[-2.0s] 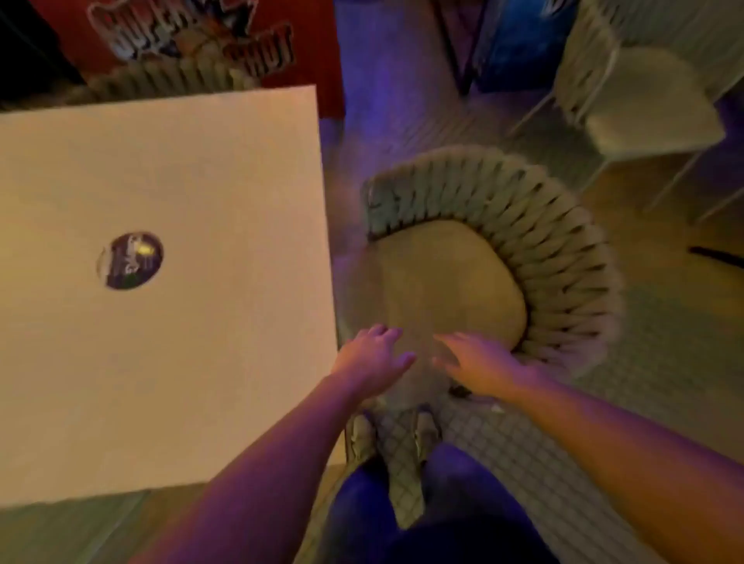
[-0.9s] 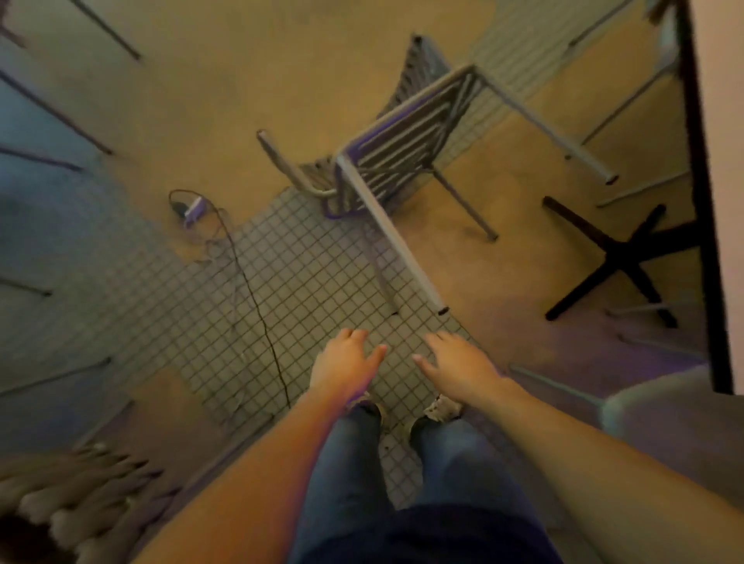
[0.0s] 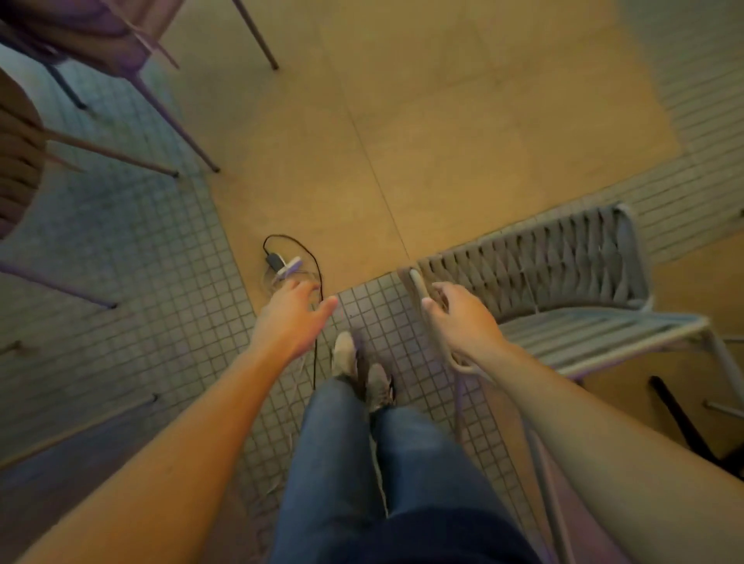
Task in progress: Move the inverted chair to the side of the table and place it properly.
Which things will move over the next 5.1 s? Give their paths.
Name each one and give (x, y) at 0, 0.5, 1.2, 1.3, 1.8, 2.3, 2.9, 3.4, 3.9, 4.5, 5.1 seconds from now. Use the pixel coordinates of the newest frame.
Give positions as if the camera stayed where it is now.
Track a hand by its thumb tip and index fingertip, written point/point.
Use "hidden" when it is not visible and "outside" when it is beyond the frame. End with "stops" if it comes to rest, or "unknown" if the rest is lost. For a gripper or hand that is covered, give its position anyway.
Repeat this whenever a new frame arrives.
woven chair with bare slatted seat: (558, 314) (558, 314) (558, 314) (558, 314) (558, 314) (558, 314) (499, 314) (500, 301) (600, 254) (651, 365) (674, 426)
left hand: (336, 293)/(318, 282) (370, 92)/(359, 91) (548, 3)/(534, 15) (557, 17)/(542, 29) (531, 145)/(520, 149) (485, 233)/(480, 234) (491, 249)/(494, 244) (500, 235)/(499, 235) (563, 166)/(555, 168) (676, 270)/(678, 272) (725, 350)/(723, 336)
right hand: (424, 295)/(433, 284) (449, 139)/(457, 151) (540, 126)/(527, 143) (526, 132)/(511, 146) (456, 186)/(449, 188) (436, 244)/(434, 245) (438, 272)/(430, 270) (432, 262)/(424, 264) (462, 201)/(454, 205) (551, 310)/(525, 327) (590, 397)/(550, 399)

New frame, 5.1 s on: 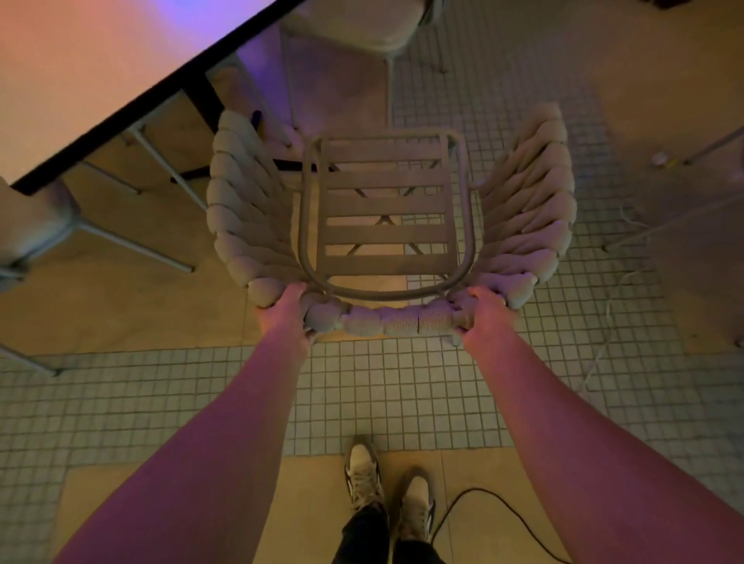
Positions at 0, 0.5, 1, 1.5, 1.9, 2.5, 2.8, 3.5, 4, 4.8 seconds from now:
woven chair with bare slatted seat: (387, 233) (390, 225) (393, 217) (372, 217) (367, 213) (360, 204) (352, 191) (350, 185) (350, 188) (355, 194)
left hand: (305, 281)/(286, 291) (240, 222)/(213, 176) (228, 186)/(210, 158) (214, 237)/(186, 214) (225, 283)/(190, 270) (217, 254)/(200, 266) (216, 246)/(200, 259) (211, 229)/(192, 245) (213, 231)/(192, 245) (217, 235)/(192, 251)
right hand: (464, 285)/(484, 291) (533, 225)/(556, 178) (537, 172)/(556, 119) (505, 142)/(514, 92) (473, 111)/(466, 63) (450, 83)/(447, 47) (428, 65)/(422, 30) (416, 53)/(408, 19) stops

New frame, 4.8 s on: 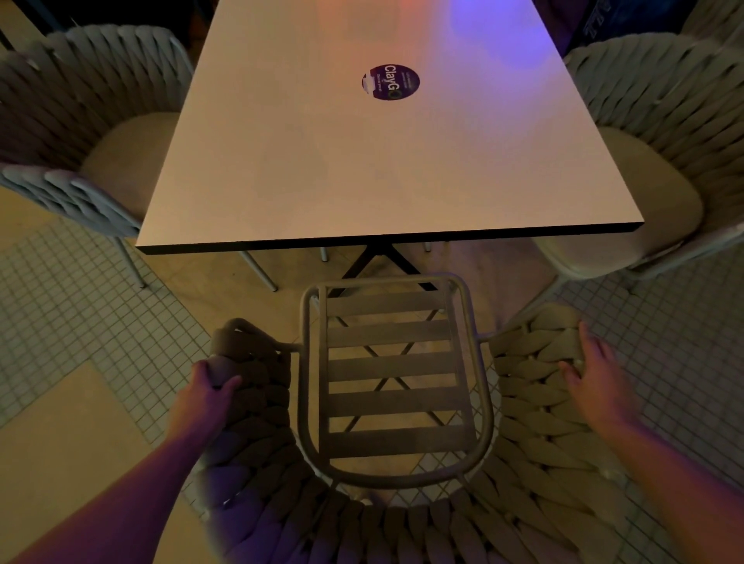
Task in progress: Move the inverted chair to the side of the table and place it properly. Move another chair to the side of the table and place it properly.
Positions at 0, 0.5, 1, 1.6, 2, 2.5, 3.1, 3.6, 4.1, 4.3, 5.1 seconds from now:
woven chair with bare slatted seat: (398, 413) (433, 415) stops
woven chair with seat cushion: (651, 169) (651, 169) (651, 169) (651, 169) (651, 169) (651, 169) (651, 169) (656, 156) (656, 154) (649, 149) (635, 135)
left hand: (238, 377)/(212, 373) (334, 394)/(318, 378) (661, 402)/(663, 423) outside outside outside/(723, 139) outside outside (741, 207)/outside (718, 200)/(719, 221) (663, 188)/(657, 210)
right hand: (561, 364)/(583, 323) (555, 374)/(573, 355) outside outside outside outside (689, 19)/(666, 14) (637, 53)/(610, 44) (648, 54)/(625, 45) (646, 54)/(624, 44) (634, 46)/(616, 35)

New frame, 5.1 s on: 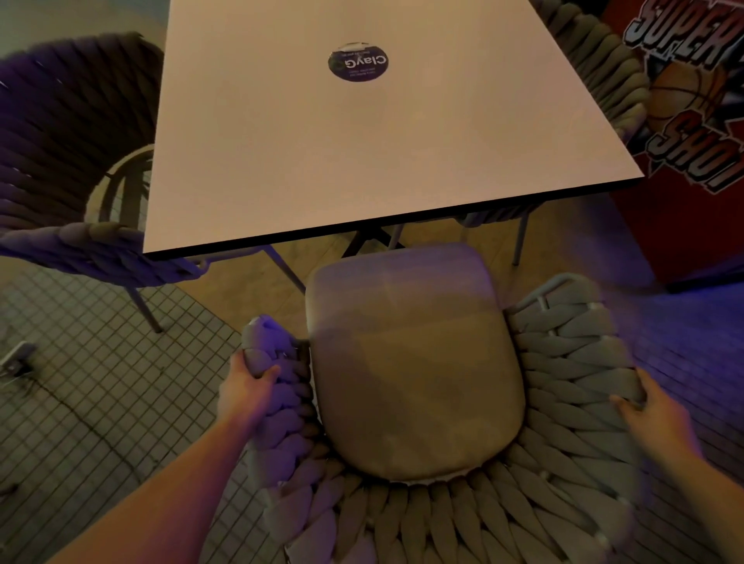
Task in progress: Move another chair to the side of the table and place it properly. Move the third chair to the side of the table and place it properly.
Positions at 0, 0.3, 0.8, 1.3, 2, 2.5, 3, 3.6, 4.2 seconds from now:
woven chair with seat cushion: (424, 395) (426, 396) (425, 396) (445, 394) stops
left hand: (277, 367)/(253, 362) (278, 366)/(254, 361) (280, 367)/(256, 366) (200, 374)/(193, 373) outside outside outside outside outside
right hand: (610, 401)/(635, 375) (610, 399)/(633, 373) (612, 399)/(636, 373) (427, 369)/(446, 352) outside outside outside outside outside

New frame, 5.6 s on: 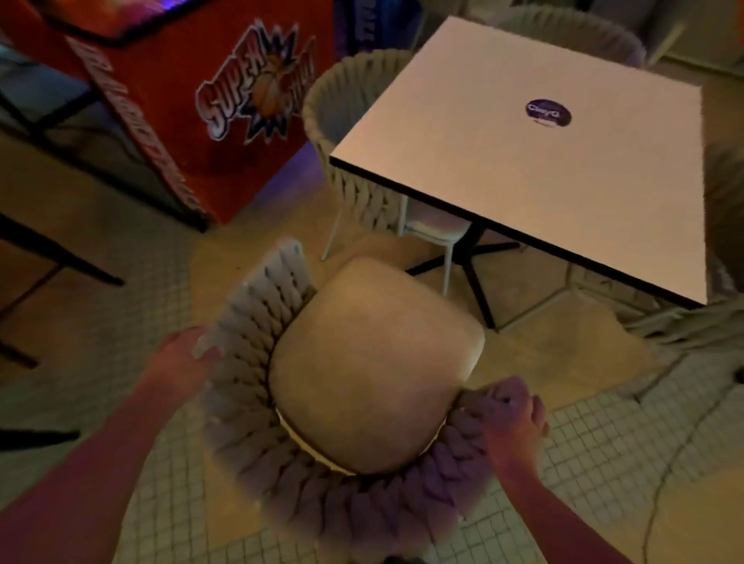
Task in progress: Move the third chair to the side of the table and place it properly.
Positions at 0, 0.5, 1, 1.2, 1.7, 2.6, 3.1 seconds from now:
woven chair with seat cushion: (360, 395) (378, 390) (395, 384) (401, 382) (416, 377) stops

